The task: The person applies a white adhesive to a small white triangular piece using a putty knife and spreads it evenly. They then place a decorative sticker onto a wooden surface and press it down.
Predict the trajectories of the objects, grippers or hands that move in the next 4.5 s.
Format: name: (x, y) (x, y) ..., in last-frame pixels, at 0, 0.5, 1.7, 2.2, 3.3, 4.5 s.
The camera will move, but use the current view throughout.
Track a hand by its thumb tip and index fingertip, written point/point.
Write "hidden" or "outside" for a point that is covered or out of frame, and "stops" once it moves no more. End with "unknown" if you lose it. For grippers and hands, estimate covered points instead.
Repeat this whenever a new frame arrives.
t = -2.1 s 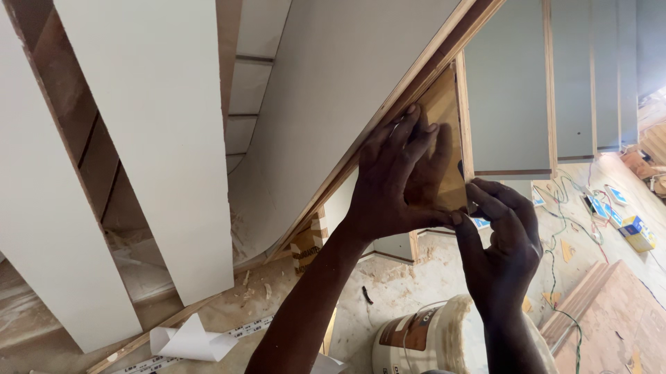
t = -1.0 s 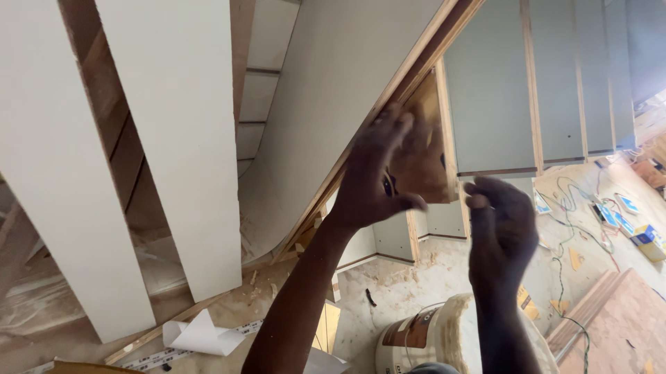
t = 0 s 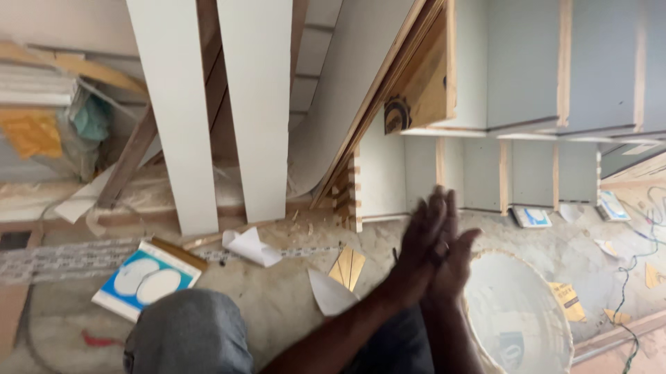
gold triangular laminate piece with 100% seal: (425, 88) (425, 88) (414, 110) (418, 111) (422, 106) (421, 105)
left hand: (447, 244)/(441, 198) (405, 217)/(380, 177) (369, 152)/(365, 126) (372, 149)/(367, 125) (370, 148)/(366, 119) (370, 145)/(362, 116)
right hand: (484, 233)/(447, 194) (434, 192)/(406, 164) (413, 120)/(422, 97) (414, 118)/(421, 100) (416, 114)/(420, 96) (413, 114)/(429, 96)

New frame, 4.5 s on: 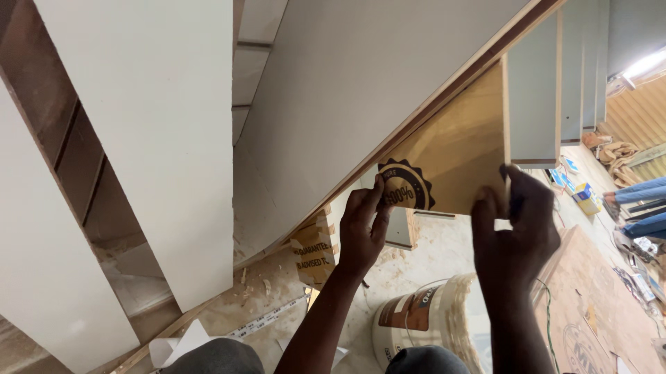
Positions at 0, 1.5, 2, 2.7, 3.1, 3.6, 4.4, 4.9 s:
gold triangular laminate piece with 100% seal: (461, 161) (462, 158) (464, 159) (477, 162) (478, 160) (471, 167) (462, 149) (463, 151)
left hand: (390, 207)/(380, 177) (407, 200)/(405, 169) (439, 169)/(439, 133) (471, 133)/(496, 86) (469, 132)/(496, 87) (458, 149)/(476, 108) (392, 207)/(378, 172) (390, 203)/(379, 168)
right hand: (484, 191)/(514, 172) (483, 186)/(507, 161) (483, 189)/(505, 162) (481, 191)/(506, 160) (480, 192)/(504, 160) (479, 191)/(500, 164) (486, 186)/(506, 163) (488, 186)/(509, 163)

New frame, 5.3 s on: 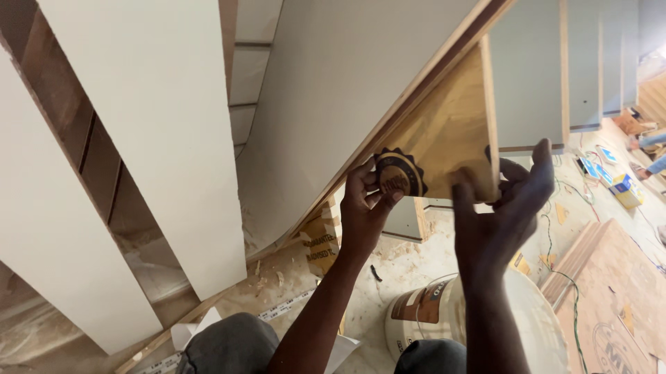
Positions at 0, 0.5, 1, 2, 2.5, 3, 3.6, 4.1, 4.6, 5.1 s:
gold triangular laminate piece with 100% seal: (447, 143) (445, 144) (443, 145) (448, 147) (435, 147) (429, 146) (421, 146) (451, 101) (435, 150) (449, 149)
right hand: (459, 179)/(539, 153) (448, 187)/(477, 178) (460, 185)/(477, 176) (423, 221)/(447, 162) (436, 176)/(458, 112) (426, 168)/(459, 102) (424, 177)/(436, 134) (412, 172)/(417, 133) (472, 159)/(472, 114) (444, 235)/(446, 198)

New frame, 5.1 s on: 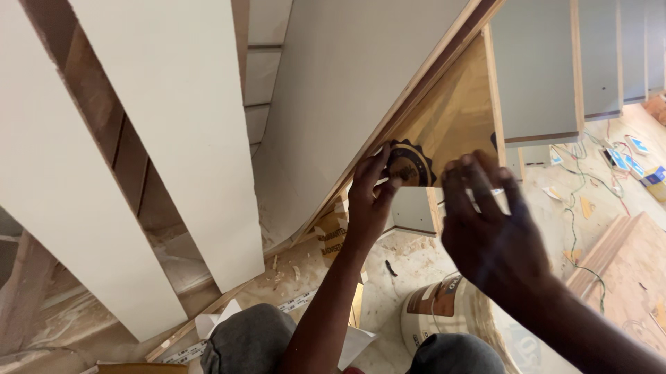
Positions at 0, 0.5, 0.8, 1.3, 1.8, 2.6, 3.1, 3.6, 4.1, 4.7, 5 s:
left hand: (398, 178)/(387, 146) (384, 178)/(382, 145) (394, 185)/(380, 154) (392, 185)/(386, 165) stops
right hand: (449, 217)/(450, 180) (413, 213)/(410, 175) (511, 174)/(513, 152) (497, 170)/(505, 150) (494, 168)/(500, 153) (503, 162)/(503, 155) (515, 181)/(507, 157) (514, 183)/(506, 156) (512, 179)/(504, 156) stops

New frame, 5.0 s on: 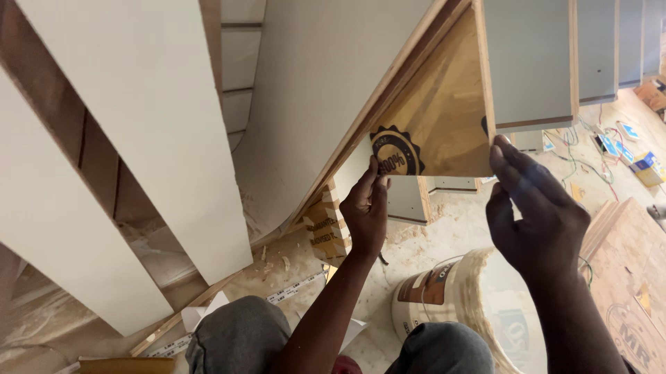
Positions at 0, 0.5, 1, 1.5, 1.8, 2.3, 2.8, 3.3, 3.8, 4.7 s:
gold triangular laminate piece with 100% seal: (445, 119) (463, 113) (472, 127) (470, 128) (468, 122) (469, 130) (471, 126) (472, 124) stops
left hand: (382, 182)/(376, 159) (389, 171)/(381, 153) (397, 173)/(395, 155) (402, 176)/(395, 152) (455, 165)/(447, 119) (460, 167)/(452, 115) (396, 175)/(383, 153) (400, 172)/(387, 144) stops
right hand: (504, 178)/(495, 150) (506, 165)/(514, 148) (506, 173)/(534, 160) (498, 171)/(535, 139) (494, 170)/(523, 133) (496, 172)/(520, 136) (497, 165)/(520, 132) stops

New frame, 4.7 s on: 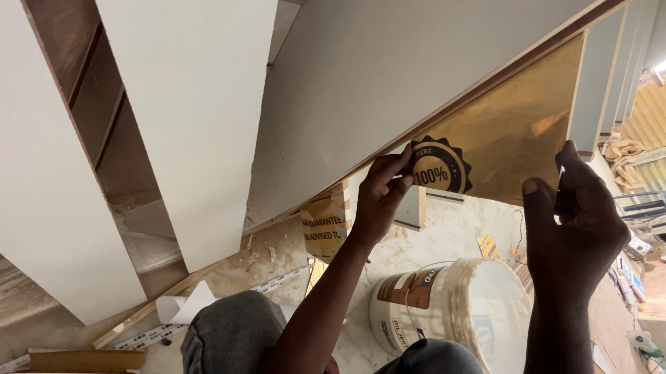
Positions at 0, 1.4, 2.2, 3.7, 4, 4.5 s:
gold triangular laminate piece with 100% seal: (510, 137) (489, 139) (473, 144) (474, 143) (476, 142) (480, 141)
left hand: (410, 179)/(409, 149) (411, 173)/(413, 143) (402, 173)/(393, 147) stops
right hand: (535, 186)/(565, 152) (568, 214)/(566, 190) (525, 206)/(540, 179) (526, 208)/(536, 182) (528, 208)/(536, 182) (545, 205)/(544, 179)

